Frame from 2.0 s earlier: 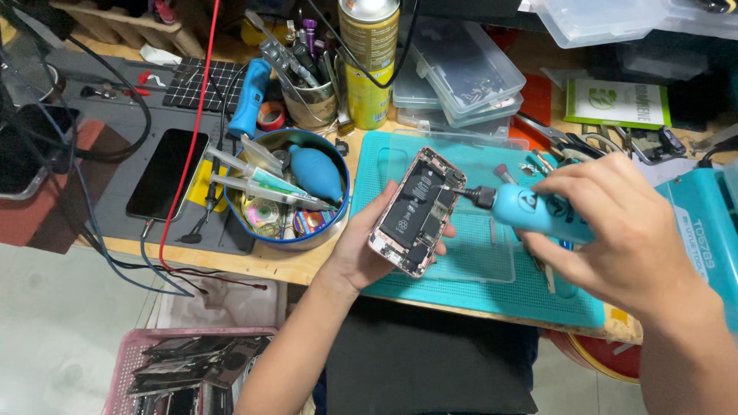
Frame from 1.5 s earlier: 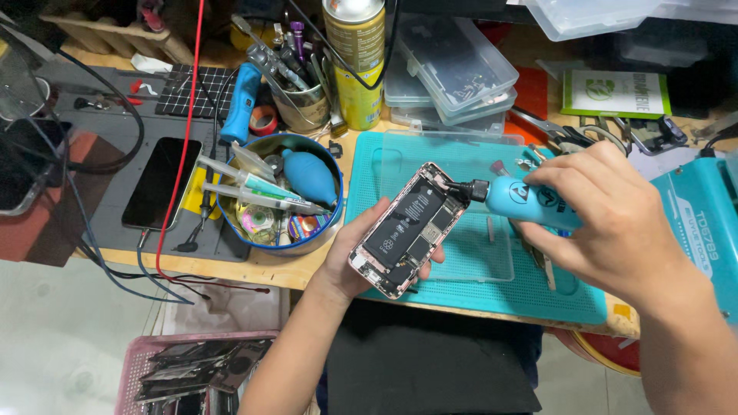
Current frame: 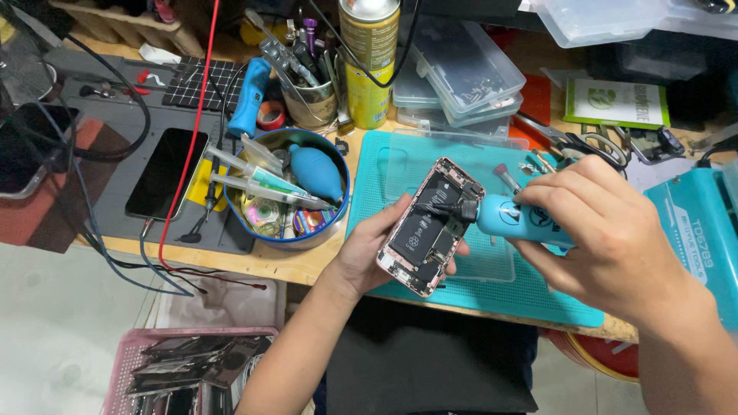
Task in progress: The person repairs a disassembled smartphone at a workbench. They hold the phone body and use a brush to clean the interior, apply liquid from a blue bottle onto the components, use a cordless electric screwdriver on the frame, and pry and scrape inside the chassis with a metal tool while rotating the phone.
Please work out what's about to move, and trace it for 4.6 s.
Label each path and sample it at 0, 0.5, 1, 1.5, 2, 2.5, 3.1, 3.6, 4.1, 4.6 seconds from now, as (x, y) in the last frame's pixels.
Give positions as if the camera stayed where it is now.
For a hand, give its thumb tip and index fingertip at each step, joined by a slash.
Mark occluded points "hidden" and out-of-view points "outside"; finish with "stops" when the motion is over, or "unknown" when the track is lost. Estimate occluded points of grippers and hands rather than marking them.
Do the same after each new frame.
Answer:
opened rose-gold smartphone body: (430, 227) (433, 222) (440, 219) (492, 207) (491, 200) (427, 185) (430, 202) (413, 208) (408, 208) (405, 203)
blue squeeze bottle with black nozzle: (519, 219) (509, 229) (524, 238) (685, 218) (651, 229) (639, 225) stops
flat metal pry tool: (551, 260) (551, 260) (551, 260) (551, 260) (551, 260) (551, 260) (599, 181) (520, 230) (511, 251) hidden
left hand: (405, 191)/(459, 204) (406, 186)/(461, 199) (416, 187)/(464, 199) (466, 180)/(519, 187) (461, 179)/(517, 186) (397, 174)/(439, 163) (432, 234)/(415, 165) (430, 245)/(402, 169) (426, 244)/(399, 172) (423, 235)/(398, 172)
right hand: (521, 236)/(524, 199) (513, 247)/(517, 208) (511, 257)/(513, 218) (610, 226)/(654, 198) (575, 237)/(621, 215) (554, 253)/(560, 252) (585, 195)/(591, 189) (467, 238)/(463, 229) (458, 253)/(457, 240) (448, 237)/(445, 225)

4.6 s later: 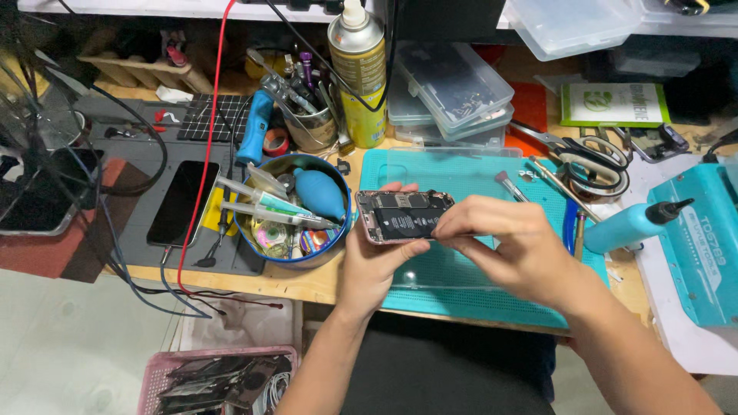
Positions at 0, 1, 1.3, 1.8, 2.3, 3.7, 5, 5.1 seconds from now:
opened rose-gold smartphone body: (407, 216) (406, 213) (411, 214) (415, 228) (418, 232) (425, 227) stops
flat metal pry tool: hidden hidden (513, 253) (551, 261) (535, 284) (551, 276) (500, 325) (503, 289)
left hand: (426, 246)/(399, 186) (424, 241)/(398, 183) (426, 247)/(400, 178) (426, 272)/(405, 185) (429, 277)/(410, 190) (440, 268)/(417, 187) (438, 251)/(412, 186) (440, 263)/(416, 189)
right hand: (450, 247)/(445, 235) (457, 245)/(451, 234) (463, 254)/(459, 242) (493, 259)/(493, 252) (481, 273)/(480, 261) (482, 265)/(482, 257) (447, 272)/(442, 265) (447, 273)/(445, 263)

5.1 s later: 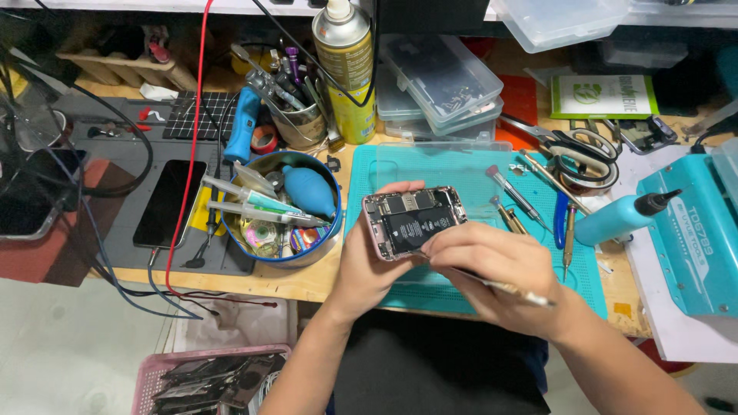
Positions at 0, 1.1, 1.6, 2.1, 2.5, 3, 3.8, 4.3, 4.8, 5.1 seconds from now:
flat metal pry tool: (494, 284) (512, 241) (522, 263) (502, 312) (523, 259) (515, 266) (542, 251) (532, 277) (503, 320) (512, 299)
left hand: (432, 258)/(407, 185) (433, 253)/(409, 182) (435, 242)/(408, 177) (439, 247)/(403, 176) (436, 261)/(405, 178) (427, 257)/(401, 184) (422, 248)/(385, 170) (422, 263)/(396, 178) (425, 251)/(391, 181) (424, 254)/(392, 185)
right hand: (438, 269)/(436, 258) (460, 248)/(456, 235) (462, 250)/(456, 233) (458, 257)/(454, 245) (469, 259)/(461, 242) (457, 260)/(451, 244) (481, 248)/(469, 236) (485, 264)/(482, 251) (467, 269)/(457, 252) (468, 264)/(460, 249)

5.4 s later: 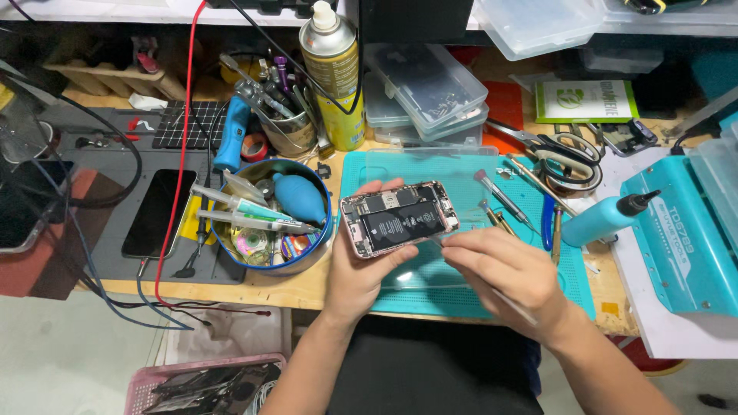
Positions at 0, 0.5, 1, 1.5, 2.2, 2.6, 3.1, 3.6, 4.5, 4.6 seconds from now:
opened rose-gold smartphone body: (399, 219) (399, 215) (370, 201) (400, 207) (346, 230) (316, 231) (339, 230) (409, 225) (360, 212) (331, 215)
blue squeeze bottle with black nozzle: (603, 219) (603, 219) (603, 219) (603, 219) (603, 219) (603, 219) (603, 219) (593, 219) (531, 164) (530, 164)
flat metal pry tool: (502, 296) (524, 285) (451, 241) (465, 257) stops
left hand: (418, 252)/(382, 183) (407, 251)/(376, 175) (362, 213)/(360, 171) (358, 199)/(380, 177) (352, 266)/(314, 202) (328, 258)/(287, 203) (350, 261)/(310, 203) (407, 254)/(386, 191) (371, 245)/(331, 183) (347, 240)/(299, 187)
right hand: (453, 263)/(450, 249) (475, 268)/(477, 251) (453, 263)/(456, 248) (513, 226)/(505, 218) (394, 186)/(391, 172) (414, 207)/(412, 197) (423, 202)/(424, 190) (580, 229)/(628, 237) (477, 199)/(491, 193) (434, 190)/(441, 175)

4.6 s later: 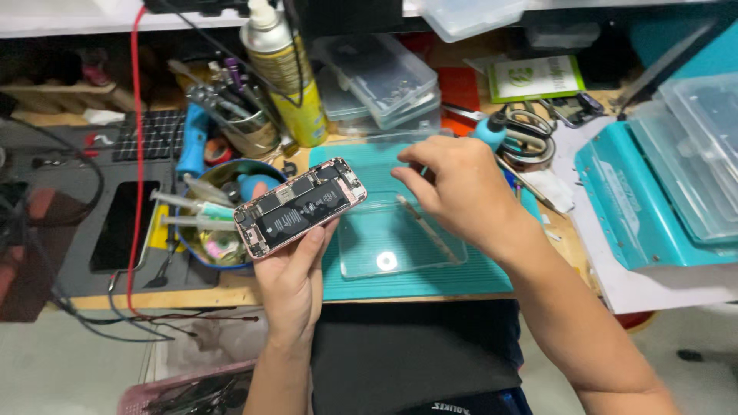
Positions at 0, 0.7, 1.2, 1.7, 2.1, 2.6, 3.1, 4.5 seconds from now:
opened rose-gold smartphone body: (300, 209) (276, 221) (284, 217) (334, 182) (355, 180) (361, 200) (362, 203) (358, 213)
metal tweezers: hidden hidden (309, 84) (441, 169) (480, 193) (442, 217) (443, 219) (422, 219)
left hand: (317, 231)/(265, 185) (289, 242)/(242, 204) (298, 239)/(250, 200) (352, 206)/(299, 162) (385, 206)/(323, 152) (392, 226)/(341, 170) (393, 229)/(346, 175) (388, 234)/(344, 187)
right hand: (396, 174)/(402, 159) (280, 89)/(281, 81) (348, 77)/(349, 71) (479, 197)/(486, 192) (468, 217)/(455, 216) (452, 236)/(444, 217) (450, 238)/(443, 221) (426, 232)/(428, 223)

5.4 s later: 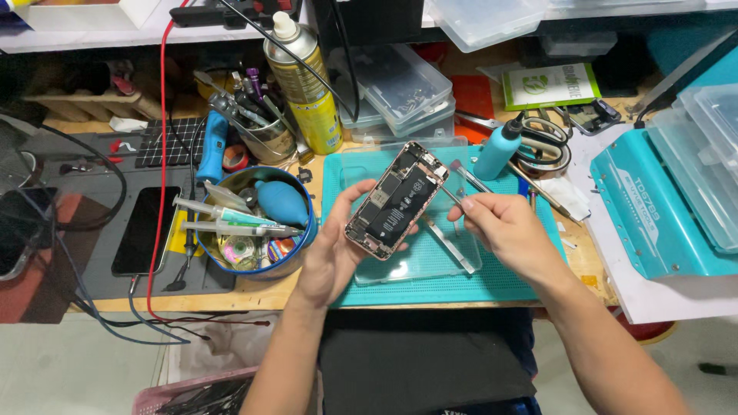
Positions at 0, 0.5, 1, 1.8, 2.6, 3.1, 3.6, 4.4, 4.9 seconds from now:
metal tweezers: (455, 199) (440, 204) (444, 203) (452, 216) (444, 207) (449, 212) (439, 201) (440, 197) (443, 206)
left hand: (336, 217)/(376, 183) (420, 210)/(377, 145) (425, 217)/(395, 161) (423, 217)/(391, 158) (416, 222)/(390, 163) (417, 218)/(389, 162) (420, 215)/(382, 160) (414, 212)/(380, 156) (418, 217)/(389, 158)
right hand: (465, 202)/(452, 220) (454, 212)/(446, 216) (453, 216)/(454, 206) (450, 223)/(450, 209) (452, 216)/(456, 208) (453, 219)/(456, 211) (445, 212)/(447, 214) (452, 211)/(448, 197) (458, 218)/(455, 204)

